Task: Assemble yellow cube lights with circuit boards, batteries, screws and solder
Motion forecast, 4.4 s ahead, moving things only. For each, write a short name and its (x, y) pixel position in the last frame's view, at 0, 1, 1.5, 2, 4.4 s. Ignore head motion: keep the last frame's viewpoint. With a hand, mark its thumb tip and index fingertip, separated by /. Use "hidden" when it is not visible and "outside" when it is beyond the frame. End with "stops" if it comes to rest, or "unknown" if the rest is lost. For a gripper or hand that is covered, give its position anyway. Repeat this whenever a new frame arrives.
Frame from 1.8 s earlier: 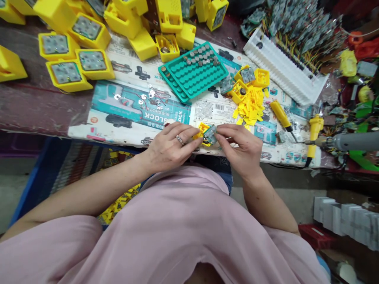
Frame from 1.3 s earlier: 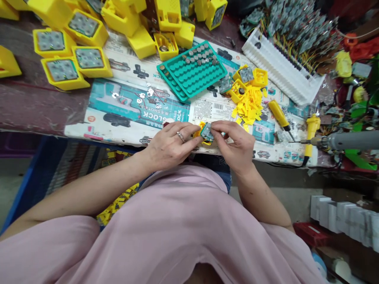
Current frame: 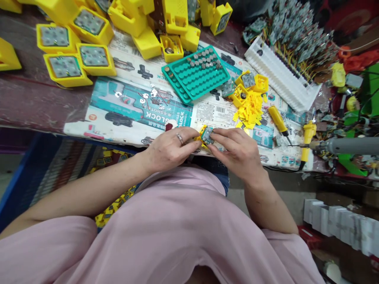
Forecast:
yellow cube housing: (204, 136) (205, 138) (210, 138) (206, 140) (163, 126)
small circuit board with gray buttons: (207, 136) (206, 137) (209, 137) (206, 139) (163, 123)
gray electric screwdriver: (352, 146) (352, 146) (352, 146) (352, 146) (363, 150)
left hand: (195, 145)/(200, 144) (195, 145)/(203, 141) (198, 145)/(206, 139) (198, 141)/(205, 138) (161, 137)/(159, 124)
right hand: (210, 145)/(208, 138) (206, 145)/(206, 141) (210, 147)/(211, 142) (231, 150)/(228, 143) outside

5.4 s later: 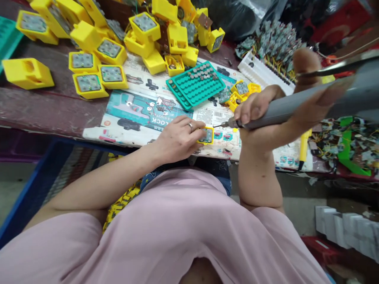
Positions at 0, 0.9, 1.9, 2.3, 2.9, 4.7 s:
yellow cube housing: (206, 136) (217, 138) (213, 139) (213, 139) (213, 139) (192, 123)
gray electric screwdriver: (308, 103) hidden (316, 106) (309, 99) (307, 87) (344, 147)
left hand: (198, 141)/(201, 137) (219, 140)/(215, 139) (205, 142)/(213, 138) (205, 143)/(212, 139) (204, 142)/(209, 139) (185, 115)/(198, 119)
right hand: (345, 85)/(289, 51) outside/(341, 77) (288, 94)/(265, 73) (274, 99)/(263, 56) (247, 91)/(227, 92) (280, 153)/(365, 153)

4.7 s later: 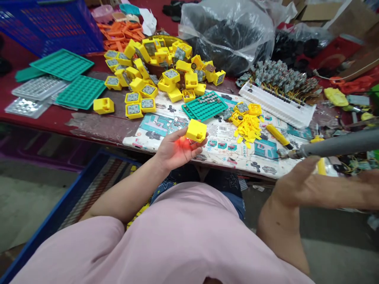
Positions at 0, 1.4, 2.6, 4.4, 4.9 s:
yellow cube housing: (197, 131) (184, 153) hidden hidden hidden
yellow cube housing: (148, 105) (148, 105) (170, 108) (210, 148) (208, 148)
gray electric screwdriver: (340, 144) (340, 144) (340, 144) hidden (317, 151)
left hand: (191, 124)/(203, 129) (183, 160)/(186, 143) (161, 100)/(173, 97) (210, 158)/(207, 125) (207, 156)/(211, 130)
right hand: (278, 155)/(364, 149) (193, 160)/(189, 146) (205, 160)/(200, 157) unknown

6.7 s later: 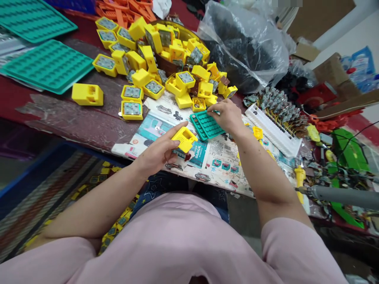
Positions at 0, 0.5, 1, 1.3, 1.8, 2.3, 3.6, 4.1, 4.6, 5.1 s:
yellow cube housing: (184, 140) (185, 141) (192, 145) (197, 150) (201, 153) (207, 157) (204, 151) (209, 159) (211, 153) (218, 160)
bunch of silver button batteries: hidden hidden (201, 144) (203, 150) (216, 153) (211, 156) (211, 150) (215, 158) (213, 149) (222, 157)
left hand: (185, 142)/(188, 123) (189, 139)/(188, 132) (198, 141)/(196, 137) (206, 147)/(204, 142) (208, 150)/(204, 144) (214, 155)/(211, 147) (215, 154)/(208, 142) (216, 162)/(212, 151) (214, 149)/(215, 147) (227, 160)/(217, 150)
right hand: (209, 113)/(207, 113) (209, 117)/(206, 115) (204, 143)/(199, 144) (208, 155)/(198, 153) (219, 159)/(215, 153) (212, 159)/(211, 158) (216, 151)/(213, 151) (219, 160)/(214, 159) (222, 166)/(225, 152) (223, 168)/(222, 158)

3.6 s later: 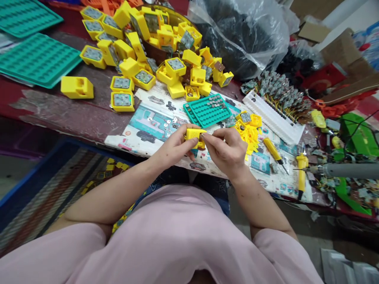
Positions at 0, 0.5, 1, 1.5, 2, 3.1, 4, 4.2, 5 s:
yellow cube housing: (195, 139) (201, 147) (203, 141) (210, 147) (215, 154) (213, 155) (208, 156) (211, 157) (222, 160)
bunch of silver button batteries: (201, 137) (207, 145) (206, 137) (214, 144) hidden hidden hidden hidden hidden
left hand: (205, 140)/(200, 130) (208, 149)/(205, 139) (206, 136)/(208, 135) (218, 146)/(210, 138) (207, 158)/(226, 158) (219, 156)/(218, 144) (214, 162)/(223, 142) (213, 163)/(224, 136) (218, 168)/(231, 151)
right hand: (207, 137)/(203, 138) (211, 147)/(207, 146) (214, 153)/(217, 138) (216, 155)/(214, 145) (230, 151)/(212, 145) (220, 159)/(216, 147) (233, 154)/(234, 147) (236, 155)/(236, 149) (224, 163)/(219, 146)

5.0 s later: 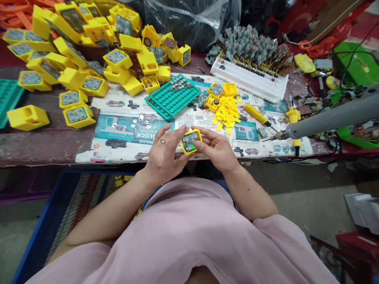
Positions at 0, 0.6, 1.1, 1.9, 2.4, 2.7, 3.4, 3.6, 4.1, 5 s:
yellow cube housing: (191, 142) (187, 144) (185, 140) (180, 132) (183, 137) (186, 143) (186, 145) (188, 145) (188, 155) (193, 138)
gray electric screwdriver: (335, 117) (335, 117) (335, 117) (335, 117) (335, 117) (335, 117) (335, 117) (335, 117) (335, 117) outside
small yellow battery cover: hidden hidden hidden (203, 136) (195, 133) (189, 138) (190, 139) (191, 140) (190, 147) hidden
left hand: (194, 151)/(188, 129) (187, 156)/(192, 141) (188, 154)/(182, 129) (170, 128)/(190, 126) (174, 129)/(193, 129) (181, 130)/(195, 135) (179, 130)/(195, 147) (182, 131)/(195, 147) (189, 142)/(196, 150) (198, 145)/(194, 126)
right hand: (191, 144)/(189, 129) (205, 135)/(189, 132) (222, 128)/(219, 126) (205, 137)/(202, 135) (202, 141)/(195, 137) (198, 146)/(188, 142) (197, 149)/(192, 146) (198, 148)/(192, 147) (190, 159)/(189, 132) (315, 135)/(341, 106)

